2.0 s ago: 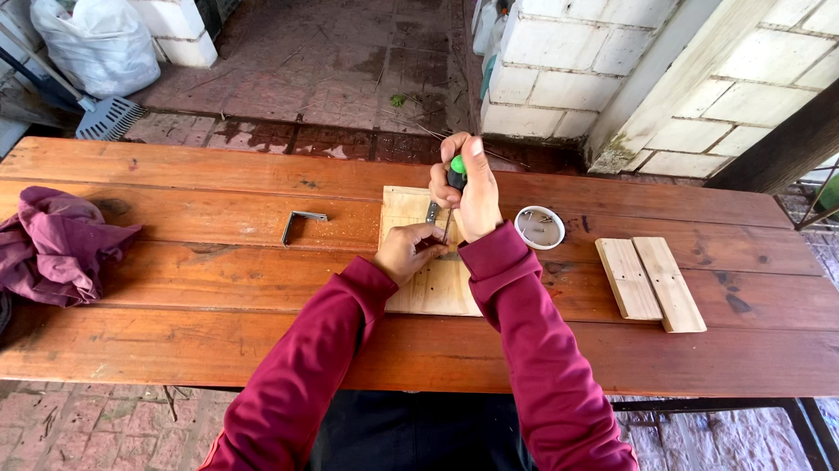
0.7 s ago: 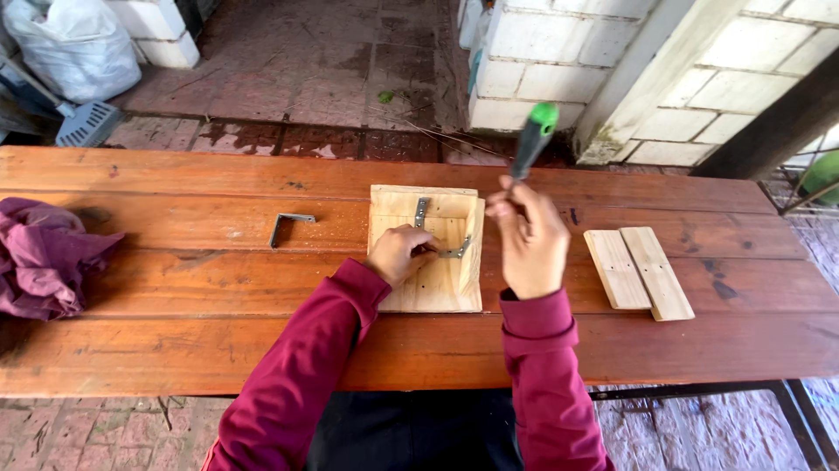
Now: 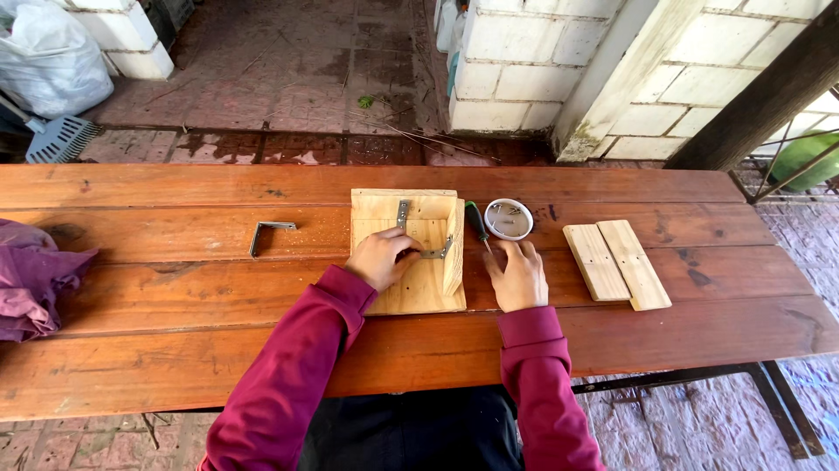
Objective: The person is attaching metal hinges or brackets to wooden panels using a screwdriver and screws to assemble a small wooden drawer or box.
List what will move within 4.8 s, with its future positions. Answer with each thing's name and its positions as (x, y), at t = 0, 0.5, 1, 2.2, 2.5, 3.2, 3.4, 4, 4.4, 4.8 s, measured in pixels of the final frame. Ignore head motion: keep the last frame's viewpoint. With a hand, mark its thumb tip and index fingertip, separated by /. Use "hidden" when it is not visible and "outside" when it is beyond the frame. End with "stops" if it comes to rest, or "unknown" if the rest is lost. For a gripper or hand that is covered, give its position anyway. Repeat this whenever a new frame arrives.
green and black screwdriver: (482, 235) (488, 244) (488, 244) (488, 244) (488, 244) (488, 244) (488, 243) (534, 212) (502, 155) (506, 179)
small metal screw: hidden (417, 234) (420, 238) (535, 209) (514, 219) hidden hidden hidden hidden hidden
left hand: (419, 255)/(420, 250) (420, 237)/(422, 231) (420, 238)/(422, 231) (420, 258)/(423, 250) (420, 259)/(424, 251) (413, 251)/(415, 243) (399, 240)/(403, 231) (403, 246)/(406, 239) (414, 255)/(418, 245) (419, 270)/(424, 247)
right hand: (489, 258)/(498, 247) (462, 223)/(458, 220) (429, 236)/(427, 235) (536, 211)/(540, 209) (516, 224)/(520, 223) (503, 232)/(502, 231) (485, 248)/(490, 236) (531, 223)/(530, 199) (505, 164)/(489, 136) (509, 179)/(508, 150)

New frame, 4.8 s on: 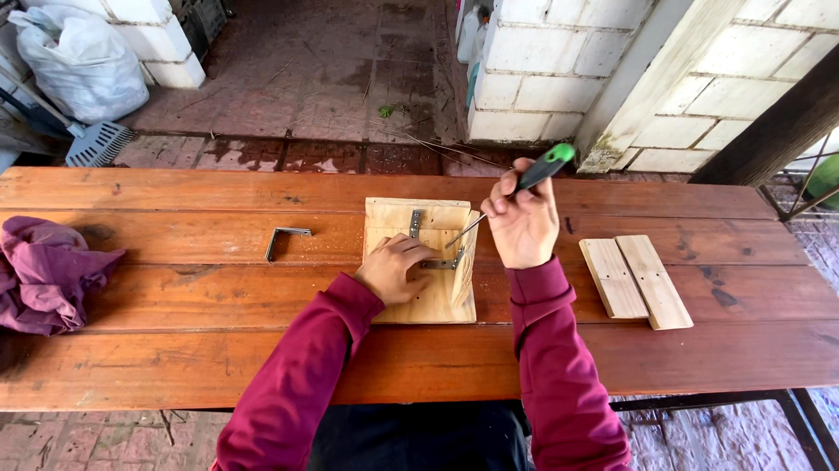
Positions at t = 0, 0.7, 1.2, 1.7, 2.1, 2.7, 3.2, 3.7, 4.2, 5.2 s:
green and black screwdriver: (516, 191) (558, 219) (563, 224) (523, 222) (513, 234) (521, 232) (506, 231) (485, 230) (482, 229) (463, 252)
left hand: (429, 280)/(434, 257) (385, 221)/(370, 213) (373, 268)/(353, 266) (377, 268)/(362, 259) (395, 204)/(377, 177) (384, 240)/(368, 251) (398, 253)/(361, 240) (385, 223)/(377, 190) (383, 224)/(381, 198) (380, 224)/(379, 201)
right hand: (521, 191)/(520, 162) (556, 188)/(535, 186) (551, 175)/(525, 179) (504, 194)/(516, 178) (523, 203)/(526, 194) (530, 199)/(527, 193) (513, 205)/(519, 205) (507, 206)/(512, 208) (499, 209)/(506, 211) (481, 239)/(481, 244)

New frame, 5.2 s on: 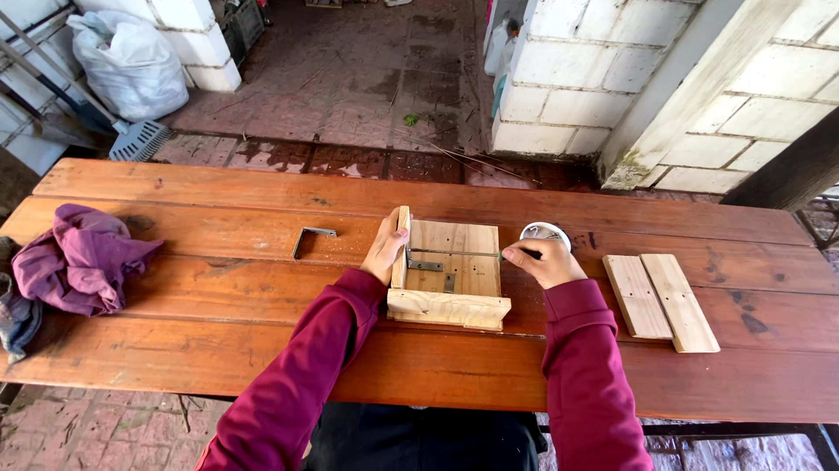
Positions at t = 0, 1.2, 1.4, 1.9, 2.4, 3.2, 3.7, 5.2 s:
right hand: (504, 248)/(503, 253) (511, 259)/(505, 244) (509, 256)/(511, 229) (508, 260)/(506, 248) (506, 262)/(504, 277) (503, 254)/(505, 249) (504, 265)/(503, 259) (509, 262)/(510, 249)

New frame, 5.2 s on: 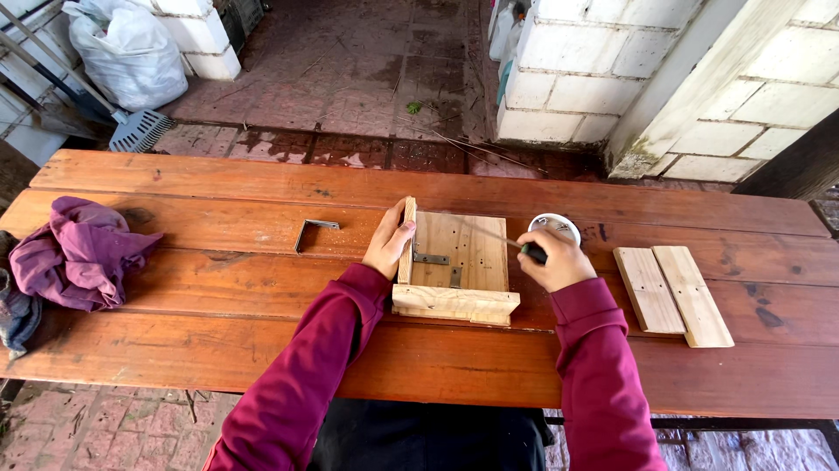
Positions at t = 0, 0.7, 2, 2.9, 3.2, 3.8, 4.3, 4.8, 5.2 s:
green and black screwdriver: (511, 243) (524, 264) (517, 232) stops
small metal screw: hidden hidden hidden hidden hidden hidden hidden (418, 247) (446, 227)
right hand: (517, 255)/(518, 241) (520, 273)/(529, 263) (416, 239)/(418, 243) (418, 234)/(423, 243) (414, 243)/(415, 240) (411, 242)/(416, 241) (414, 247)/(417, 245) (420, 248)/(424, 242) (449, 227)/(448, 223)

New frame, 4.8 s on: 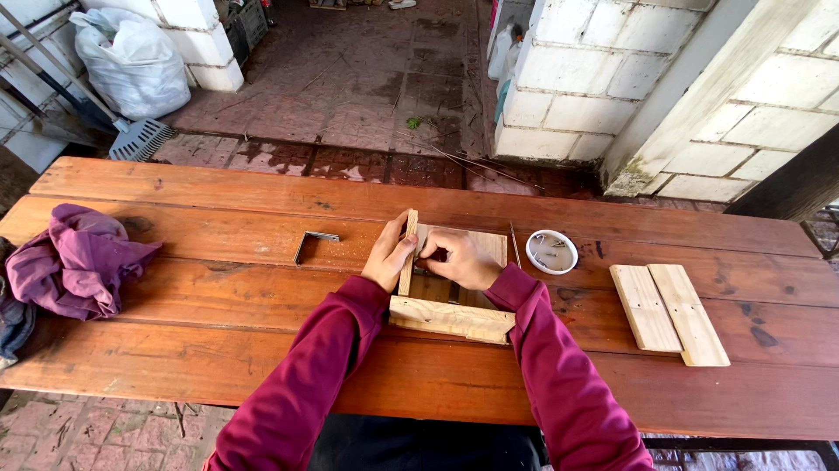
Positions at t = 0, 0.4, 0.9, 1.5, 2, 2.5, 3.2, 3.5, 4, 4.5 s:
green and black screwdriver: (516, 249) (516, 249) (516, 249) (516, 249) (535, 285) (549, 230) (501, 277) stops
small metal screw: (418, 260) (446, 242) (585, 226) (555, 250) hidden hidden hidden hidden hidden hidden
right hand: (420, 262)/(423, 256) (449, 242)/(448, 238) (583, 229)/(591, 223) (556, 253)/(558, 250) (518, 282)/(525, 272) (548, 250)/(556, 233) (509, 280)/(508, 274) (509, 280)/(508, 274) (508, 279)/(506, 279) (513, 276)/(509, 287)

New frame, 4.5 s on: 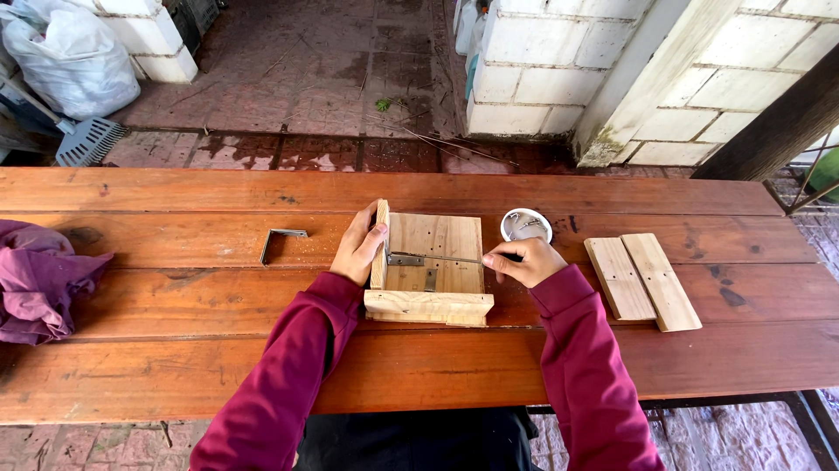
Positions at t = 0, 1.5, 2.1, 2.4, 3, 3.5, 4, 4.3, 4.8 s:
right hand: (487, 258)/(484, 269) (473, 251)/(483, 269) (473, 256)/(475, 252) (494, 250)/(486, 255) (484, 255)/(485, 257) (481, 251)/(484, 264) (493, 256)/(490, 254) (499, 246)/(491, 253) (486, 263)/(488, 247)

